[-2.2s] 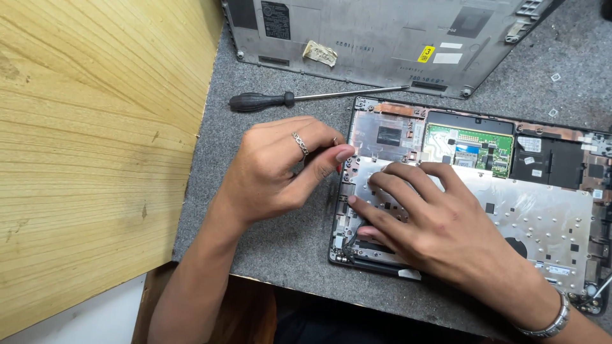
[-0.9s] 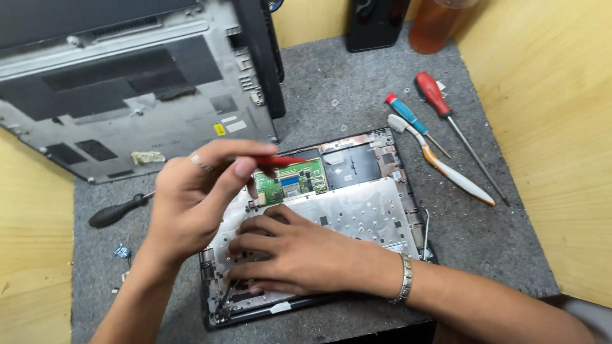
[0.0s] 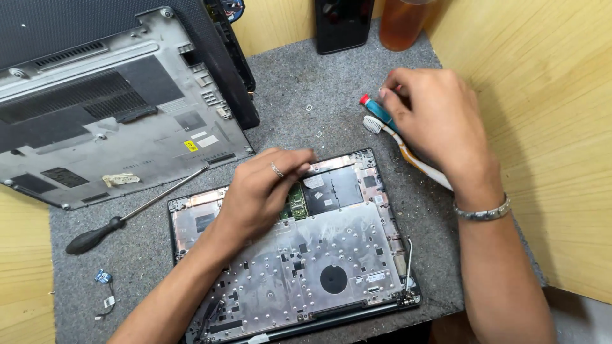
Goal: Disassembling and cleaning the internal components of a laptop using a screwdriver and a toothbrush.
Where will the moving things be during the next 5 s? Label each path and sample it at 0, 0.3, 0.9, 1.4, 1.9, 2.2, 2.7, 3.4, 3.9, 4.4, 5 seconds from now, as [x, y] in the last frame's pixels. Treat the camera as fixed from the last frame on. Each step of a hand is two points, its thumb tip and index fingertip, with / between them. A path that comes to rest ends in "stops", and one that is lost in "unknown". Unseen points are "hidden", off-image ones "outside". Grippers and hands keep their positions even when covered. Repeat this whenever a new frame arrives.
small red precision screwdriver: hidden hidden [280, 145] [277, 142] [179, 217] [192, 188] [278, 112] [267, 120] [117, 333] [125, 332] [128, 329]
white and orange toothbrush: [413, 160] [420, 164] [457, 179] [435, 172] [439, 177] [442, 180] [449, 187] [449, 187] hidden hidden hidden
teal screwdriver with red cap: [384, 117] [389, 116] [438, 138] [436, 140] [433, 143] [432, 144] [432, 144] [432, 144] hidden hidden hidden
large red-handled screwdriver: [454, 138] [458, 133] [466, 124] [462, 121] [468, 128] [468, 128] [468, 128] [468, 128] hidden hidden hidden
left hand: [304, 168]/[312, 158] [283, 149]/[293, 144] [285, 146]/[298, 141] [266, 139]/[279, 140] [176, 184]/[173, 206] [175, 185]/[187, 187] [284, 113]/[293, 105] [254, 127]/[267, 117] outside/[111, 330] [101, 337]/[126, 326] [107, 334]/[130, 323]
right hand: [385, 95]/[389, 98] [372, 126]/[387, 107] [422, 115]/[435, 118] [394, 107]/[398, 106] [333, 142]/[340, 136] [324, 122]/[316, 105] [329, 114]/[317, 101] [329, 112]/[322, 102] [257, 222]/[248, 209] [186, 305]/[178, 296] [194, 324]/[173, 318]

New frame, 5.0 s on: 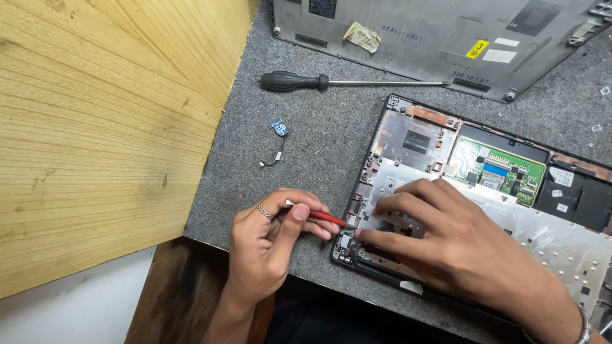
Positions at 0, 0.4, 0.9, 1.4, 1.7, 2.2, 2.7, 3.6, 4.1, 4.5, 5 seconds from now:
small red precision screwdriver: [320, 215] [313, 217] [323, 220] [353, 238] [357, 235] [362, 229] [372, 239] [366, 239] [356, 249] [357, 220] [339, 189]
left hand: [303, 207]/[318, 209] [293, 213]/[309, 214] [304, 216]/[320, 217] [349, 236]/[359, 229] [357, 231]/[389, 238] [365, 223]/[386, 223] [378, 238]/[386, 235] [372, 235]/[377, 238] [365, 247]/[370, 246] [356, 225]/[355, 212] [337, 183]/[331, 182]
right hand: [385, 253]/[363, 232] [384, 240]/[367, 225] [386, 236]/[371, 220] [384, 235]/[371, 219] [374, 242]/[371, 236] [369, 243]/[351, 232] [357, 241]/[360, 237] [356, 237]/[362, 242] [356, 237]/[371, 251] [380, 251]/[373, 222] [412, 248]/[411, 244]

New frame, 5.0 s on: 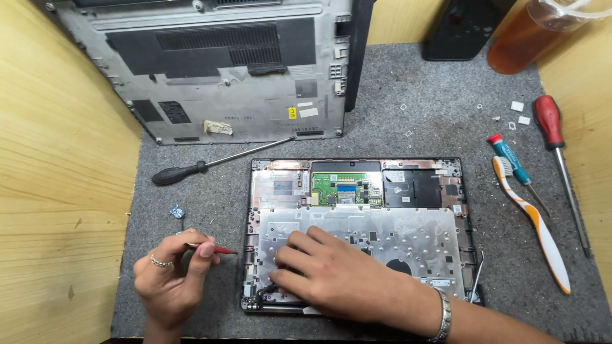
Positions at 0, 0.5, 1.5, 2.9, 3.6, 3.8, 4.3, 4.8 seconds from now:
small red precision screwdriver: [214, 249] [230, 172] [263, 171] hidden [322, 240] [326, 246] [329, 241] [322, 240]
left hand: [209, 245]/[207, 245] [230, 147]/[225, 165] [262, 179]/[255, 177] [302, 229]/[293, 203] [331, 239]/[346, 227] [330, 247]/[346, 229] [335, 234]/[352, 221] [329, 232]/[342, 221]
right hand: [281, 277]/[281, 274] [295, 278]/[276, 273] [274, 317]/[253, 283] [395, 245]/[385, 207] [385, 239]/[367, 223] [381, 243]/[366, 225] [396, 239]/[383, 225] [409, 232]/[401, 222]

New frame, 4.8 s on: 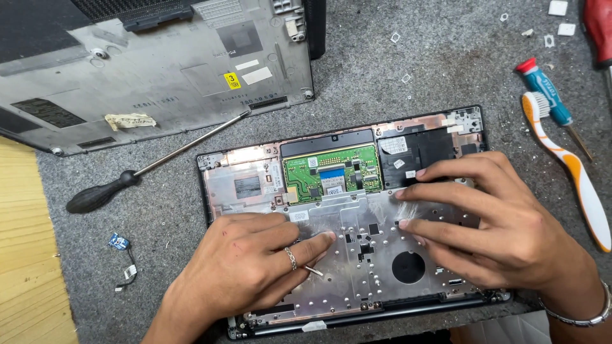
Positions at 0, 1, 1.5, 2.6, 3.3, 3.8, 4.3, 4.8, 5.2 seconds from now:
small red precision screwdriver: [306, 268] [295, 267] [296, 268] [299, 267] [299, 265] [300, 262] [250, 244] [193, 223] [202, 219]
white and orange toothbrush: [571, 164] [571, 164] [571, 164] [571, 164] [571, 164] [571, 164] [571, 164] [568, 176] [560, 269]
left hand: [314, 253]/[328, 235] [303, 262]/[320, 243] [309, 261]/[326, 242] [309, 261]/[325, 242] [307, 261]/[325, 243] [304, 263]/[320, 244] [269, 232]/[278, 209] [212, 208]/[215, 194] [218, 205]/[223, 194]
right hand: [420, 240]/[407, 226] [448, 261]/[428, 242] [465, 293]/[441, 262] [459, 308]/[410, 278] [471, 315]/[406, 284] [448, 326]/[397, 292] [468, 289]/[440, 280] [582, 211]/[602, 181] [579, 320]/[589, 297]

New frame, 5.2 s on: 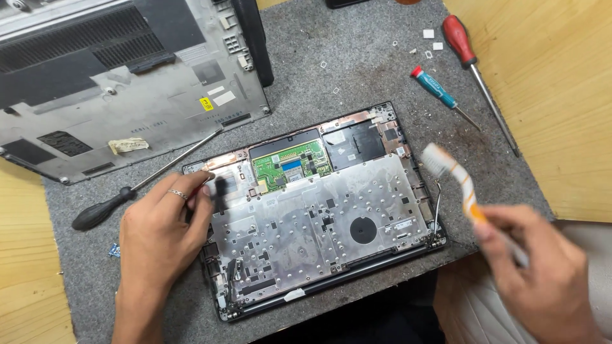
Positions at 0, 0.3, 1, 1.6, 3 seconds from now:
white and orange toothbrush: [473, 205] [444, 242] [415, 252] [412, 272] [382, 34]
left hand: [204, 188]/[207, 180] [208, 186]/[210, 180] [209, 189]/[212, 181] [212, 189]/[215, 180] [212, 191]/[221, 169]
right hand: [484, 231]/[488, 214] [466, 259]/[460, 249] [439, 269]/[417, 254] [451, 296]/[425, 286] [398, 35]/[393, 47]

